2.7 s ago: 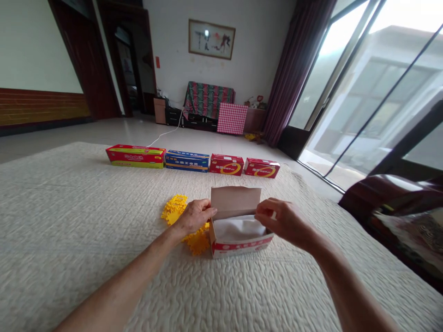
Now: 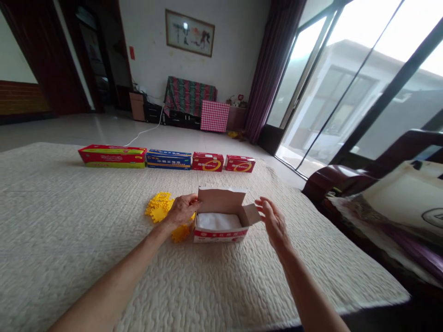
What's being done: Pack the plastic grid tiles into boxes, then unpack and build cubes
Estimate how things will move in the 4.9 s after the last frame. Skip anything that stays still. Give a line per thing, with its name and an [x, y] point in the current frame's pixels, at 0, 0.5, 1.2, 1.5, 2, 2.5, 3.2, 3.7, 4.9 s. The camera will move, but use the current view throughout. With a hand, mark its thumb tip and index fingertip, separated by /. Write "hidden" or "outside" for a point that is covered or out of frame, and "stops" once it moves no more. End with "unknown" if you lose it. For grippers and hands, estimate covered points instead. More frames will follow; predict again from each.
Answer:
left hand: [201, 202]/[201, 207] [195, 197]/[202, 202] [193, 201]/[193, 192] [199, 202]/[198, 198] [204, 205]/[203, 200] [205, 206]/[204, 199] [205, 209]/[204, 199] [206, 210]/[202, 194] [208, 214]/[211, 202]
right hand: [264, 200]/[259, 198] [259, 206]/[250, 201] [247, 205]/[251, 197] [251, 200]/[251, 200] [253, 199]/[252, 203] [252, 199]/[248, 195] [259, 201]/[252, 197] [243, 208]/[250, 196] [239, 217]/[238, 210]

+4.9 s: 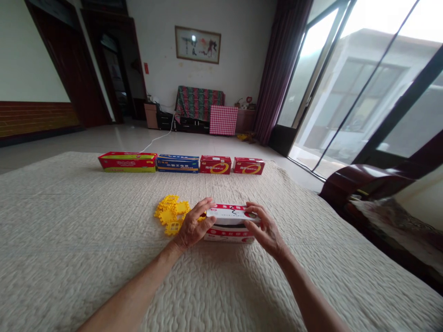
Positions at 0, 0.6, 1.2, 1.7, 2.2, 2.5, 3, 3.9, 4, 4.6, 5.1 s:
white and red cardboard box: [229, 223] [229, 223] [229, 223] [228, 223] [227, 223] [232, 222] [294, 207] [330, 205] [325, 204] stops
left hand: [214, 217]/[216, 205] [213, 218]/[218, 211] [213, 218]/[216, 214] [213, 216]/[217, 214] [215, 217]/[217, 212] [221, 214]/[222, 205] [224, 225]/[227, 220] [209, 210]/[212, 208] [208, 209]/[211, 207] [208, 202]/[211, 198] [208, 202]/[211, 198]
right hand: [246, 220]/[245, 213] [250, 218]/[240, 212] [249, 222]/[239, 215] [241, 233]/[234, 218] [250, 237]/[241, 218] [258, 235]/[250, 218] [307, 215]/[306, 204] [309, 197]/[308, 186] [294, 195]/[290, 186] [253, 170]/[250, 162] [249, 168]/[248, 166]

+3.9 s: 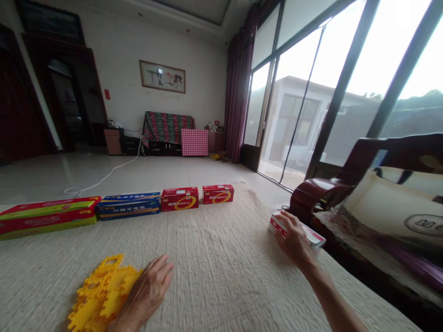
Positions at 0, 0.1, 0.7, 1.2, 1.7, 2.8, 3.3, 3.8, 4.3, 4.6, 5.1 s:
red box with gold swirl: [218, 194] [218, 194] [218, 194] [219, 193] [218, 210] [191, 236] [189, 237] [188, 241] [191, 240] [191, 245] [191, 246]
left hand: [168, 272]/[172, 266] [165, 272]/[171, 265] [168, 258]/[172, 250] [168, 257]/[173, 249] [165, 252]/[171, 245] [169, 243]/[165, 223] [167, 244]/[162, 223] [165, 244]/[163, 222] [168, 242]/[165, 220] [159, 232]/[160, 220] [164, 234]/[165, 231]
right hand: [278, 229]/[274, 217] [263, 230]/[258, 219] [222, 200]/[217, 192] [217, 198]/[216, 195] [216, 211]/[214, 212] [211, 234]/[210, 213] [208, 234]/[207, 215] [205, 231]/[207, 217] [208, 219]/[205, 224] [210, 220]/[211, 221] [208, 236]/[208, 224]

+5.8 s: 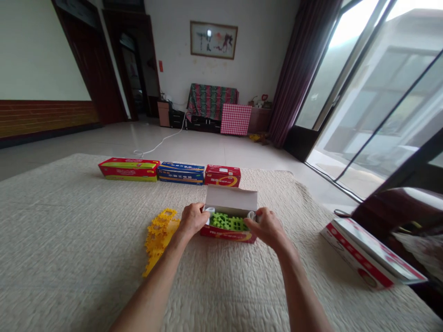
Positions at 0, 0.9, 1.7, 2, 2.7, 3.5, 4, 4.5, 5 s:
red box with gold swirl: [229, 221] [180, 197] [169, 178] [185, 182] [240, 234] [240, 233] [241, 234] stops
bunch of green plastic grid tiles: [228, 222] hidden [171, 211] stops
left hand: [204, 212]/[206, 215] [161, 196]/[161, 184] [148, 183]/[148, 170] [164, 184]/[165, 167] [213, 218]/[218, 212] [211, 211]/[207, 199] [211, 210]/[214, 204] [214, 211]/[215, 207] [215, 210]/[216, 215]
right hand: [250, 218]/[256, 215] [201, 202]/[208, 191] [192, 182]/[195, 176] [206, 186]/[214, 175] [270, 227]/[279, 212] [273, 230]/[271, 225] [279, 227]/[273, 223] [279, 225]/[274, 223] [281, 224]/[275, 223]

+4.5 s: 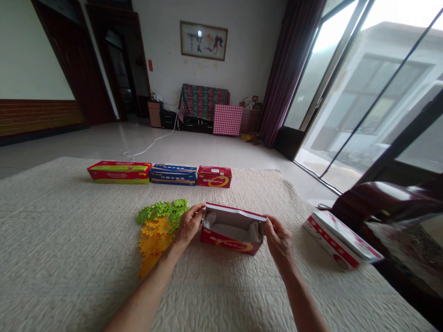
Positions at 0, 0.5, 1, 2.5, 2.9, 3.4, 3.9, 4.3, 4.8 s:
left hand: [206, 209]/[207, 206] [206, 209]/[208, 214] [206, 211]/[208, 211] [206, 211]/[211, 210] [207, 210]/[211, 209] [208, 209]/[211, 210] [206, 214]/[213, 210] [208, 218]/[213, 215] [210, 223]/[213, 217]
right hand: [265, 219]/[261, 218] [266, 218]/[262, 218] [262, 219]/[260, 213] [253, 231]/[253, 230] [252, 232]/[252, 231] [251, 232]/[250, 228] [253, 230]/[250, 225] [257, 228]/[256, 221] [262, 232]/[256, 230]

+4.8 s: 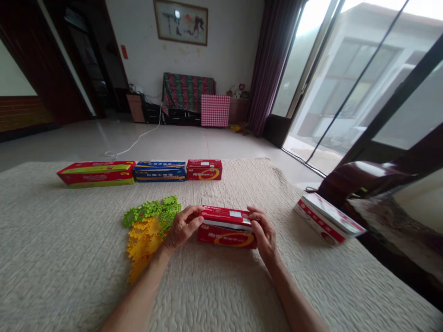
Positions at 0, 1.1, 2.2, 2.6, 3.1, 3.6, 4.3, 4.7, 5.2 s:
red box with gold swirl: [227, 227] [222, 229] [241, 205] [268, 175] [277, 180] stops
red box with gold swirl: [204, 170] [204, 170] [204, 170] [204, 170] [204, 170] [204, 169] [218, 193] [200, 213] [205, 215]
left hand: [201, 218]/[204, 212] [200, 219]/[203, 219] [201, 199]/[203, 198] [205, 204]/[206, 202] [186, 189]/[185, 181] [191, 172]/[193, 163] [204, 199]/[204, 187] [181, 222]/[181, 204] [184, 218]/[183, 206]
right hand: [254, 220]/[249, 220] [242, 232]/[241, 228] [261, 214]/[252, 202] [274, 179]/[274, 172] [252, 179]/[250, 169] [220, 179]/[222, 168] [230, 198]/[232, 193] [214, 221]/[217, 211] [224, 216]/[225, 207]

